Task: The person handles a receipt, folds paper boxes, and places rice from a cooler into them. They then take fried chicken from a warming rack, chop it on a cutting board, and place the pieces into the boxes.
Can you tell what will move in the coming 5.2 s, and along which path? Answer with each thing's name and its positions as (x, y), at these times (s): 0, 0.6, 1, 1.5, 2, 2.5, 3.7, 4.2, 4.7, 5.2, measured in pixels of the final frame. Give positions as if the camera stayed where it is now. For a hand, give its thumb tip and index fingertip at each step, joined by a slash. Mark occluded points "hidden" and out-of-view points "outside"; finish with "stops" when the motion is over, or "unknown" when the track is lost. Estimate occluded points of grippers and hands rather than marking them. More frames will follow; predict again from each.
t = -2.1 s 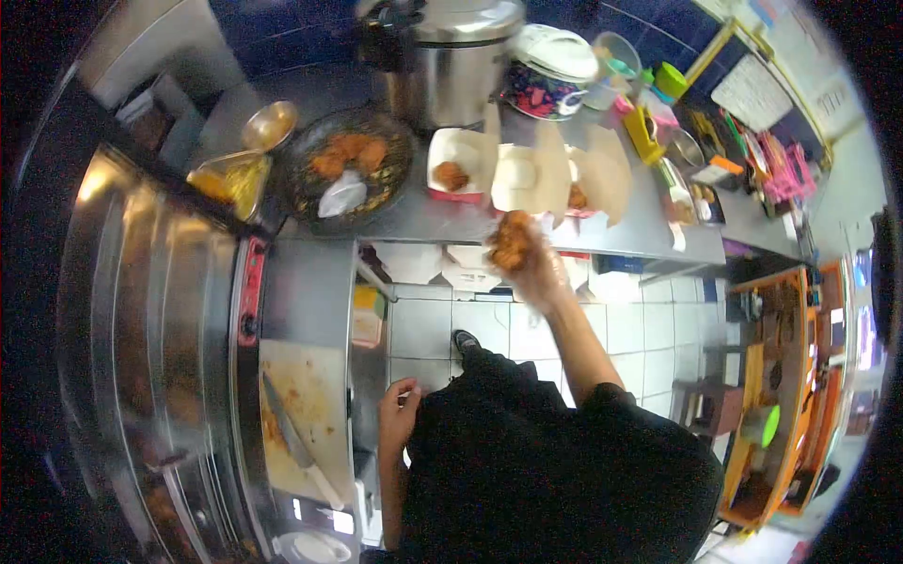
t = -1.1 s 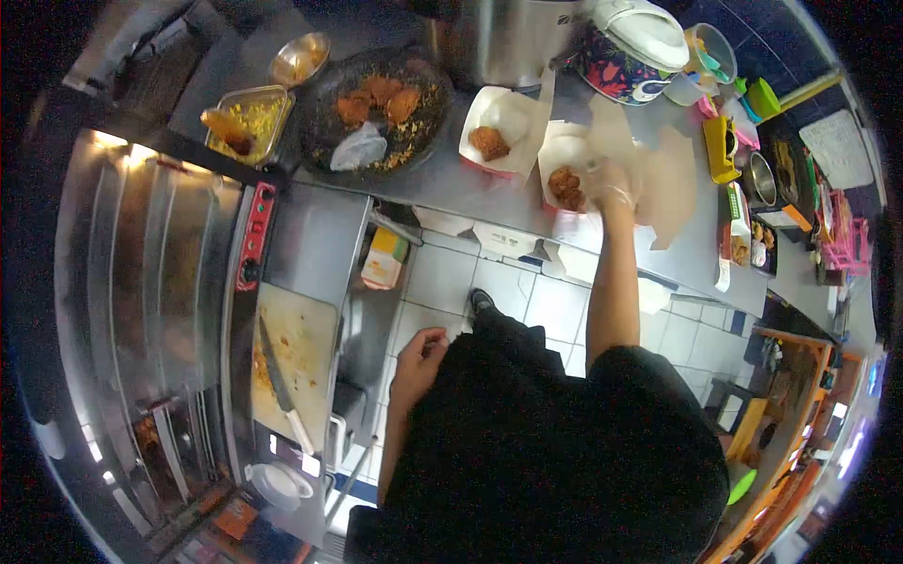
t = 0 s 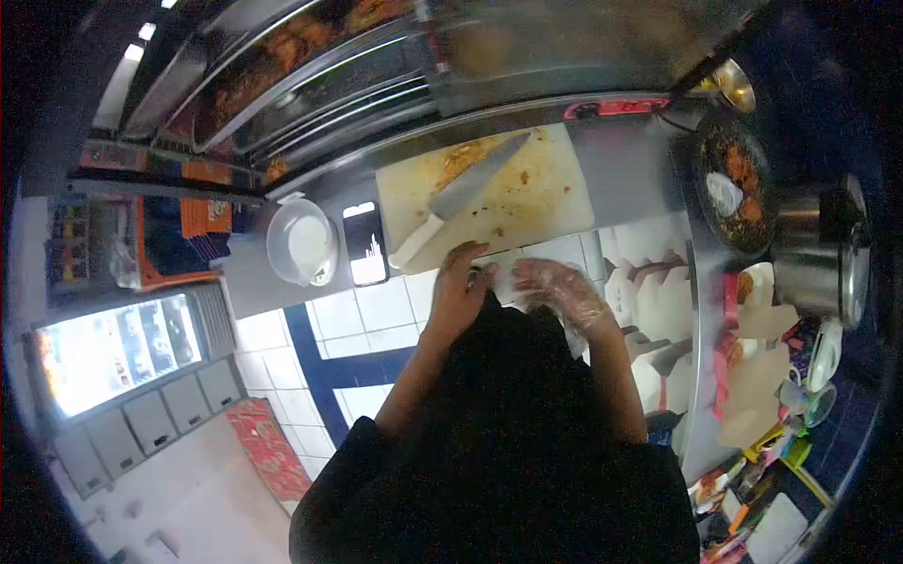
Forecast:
large knife with white handle: (457, 196) (471, 199) (462, 217) (453, 228) (452, 232) (468, 222) (484, 213) (486, 227) (455, 250) (491, 239)
left hand: (488, 265)/(481, 244) (441, 248)/(428, 234) (436, 263)/(423, 247) (433, 279)/(417, 265) (429, 286)/(415, 271) (435, 254)/(428, 247) (456, 248)/(443, 244) (461, 263)/(466, 284) (430, 298)/(431, 318) (459, 280)/(451, 292)
right hand: (540, 272)/(519, 263) (540, 186)/(544, 165) (487, 203)/(481, 176) (478, 215)/(470, 186) (505, 193)/(502, 164) (589, 191)/(601, 166) (598, 190)/(599, 186) (498, 218)/(494, 222) (519, 166)/(521, 161) (538, 190)/(531, 184)

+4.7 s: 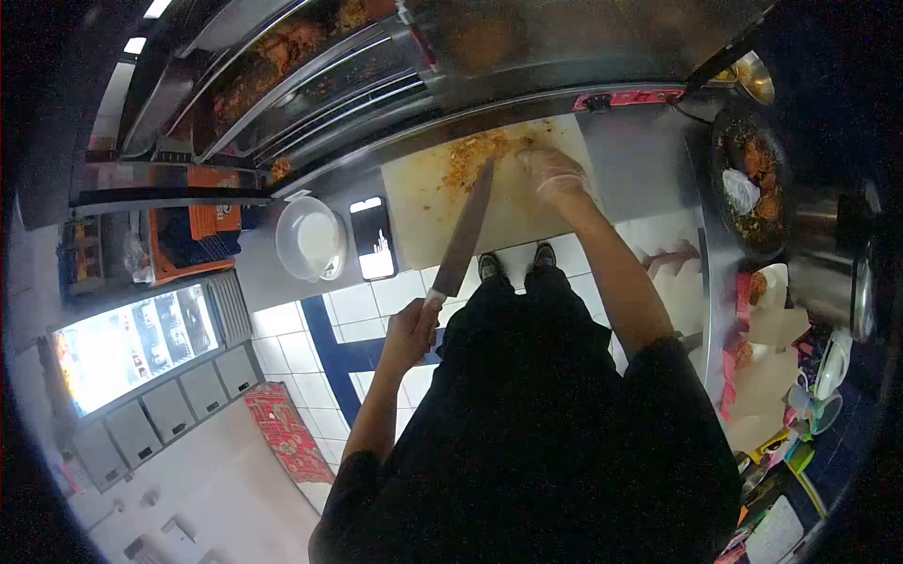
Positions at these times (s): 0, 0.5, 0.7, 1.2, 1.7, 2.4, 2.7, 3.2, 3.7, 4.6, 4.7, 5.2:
large knife with white handle: (460, 248) (498, 238) (495, 226) (500, 219) (504, 220) (538, 220) (522, 221) (541, 223) (556, 234) (485, 227) (482, 230) (461, 241)
left hand: (435, 297)/(436, 317) (462, 282)/(456, 292) (466, 267)/(461, 270) (469, 264)/(465, 271) (474, 269)/(468, 277) (493, 278)/(485, 287) (487, 276)/(485, 289) (497, 264)/(488, 258) (507, 273)/(495, 264) (463, 286)/(445, 261) (462, 287)/(443, 263) (444, 299)/(426, 280)
right hand: (527, 160)/(530, 154) (546, 186)/(540, 177) (589, 173)/(534, 184) (607, 177)/(544, 185) (606, 179)/(541, 185) (569, 194)/(542, 186) (568, 205)/(540, 189) (663, 202)/(636, 182) (669, 203)/(649, 191) (545, 222)/(540, 230) (522, 233)/(525, 225) (497, 207)/(489, 173)

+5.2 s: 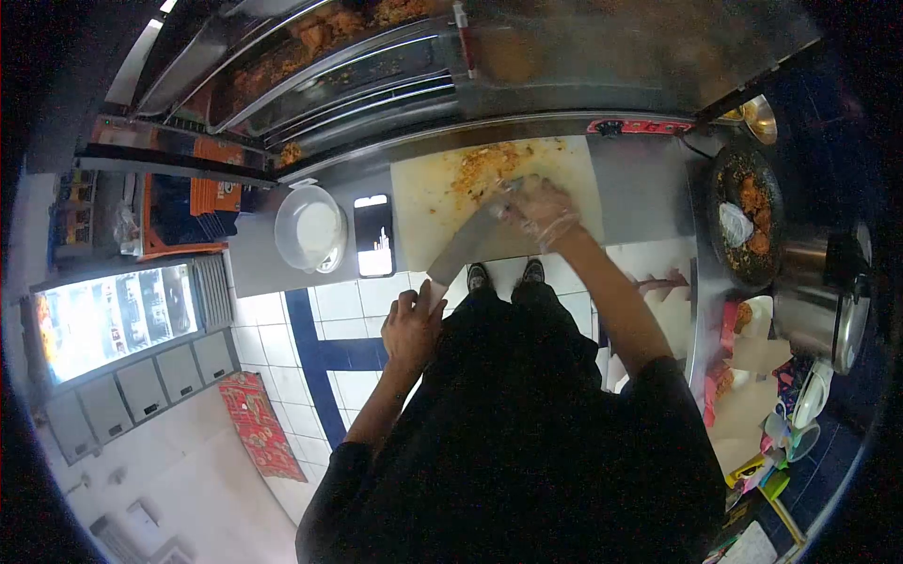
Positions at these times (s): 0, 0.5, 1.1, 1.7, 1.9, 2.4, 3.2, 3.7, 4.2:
large knife with white handle: (463, 247) (430, 259) (481, 247) (509, 211) (507, 205) (507, 205) (507, 205) (507, 205) hidden
left hand: (442, 303)/(426, 282) (412, 323)/(395, 306) (444, 293)/(439, 283) (473, 252)/(467, 229) (496, 235)/(490, 209) (513, 249)/(509, 244) (457, 241)/(453, 210) (473, 265)/(458, 229) (447, 127)/(505, 98)
right hand: (504, 217)/(499, 183) (527, 228)/(519, 196) (560, 261)/(560, 236) (613, 228)/(583, 220) (589, 225)/(545, 222) (555, 254)/(518, 252) (688, 267)/(648, 249) (608, 192)/(573, 186) (532, 235)/(536, 193)

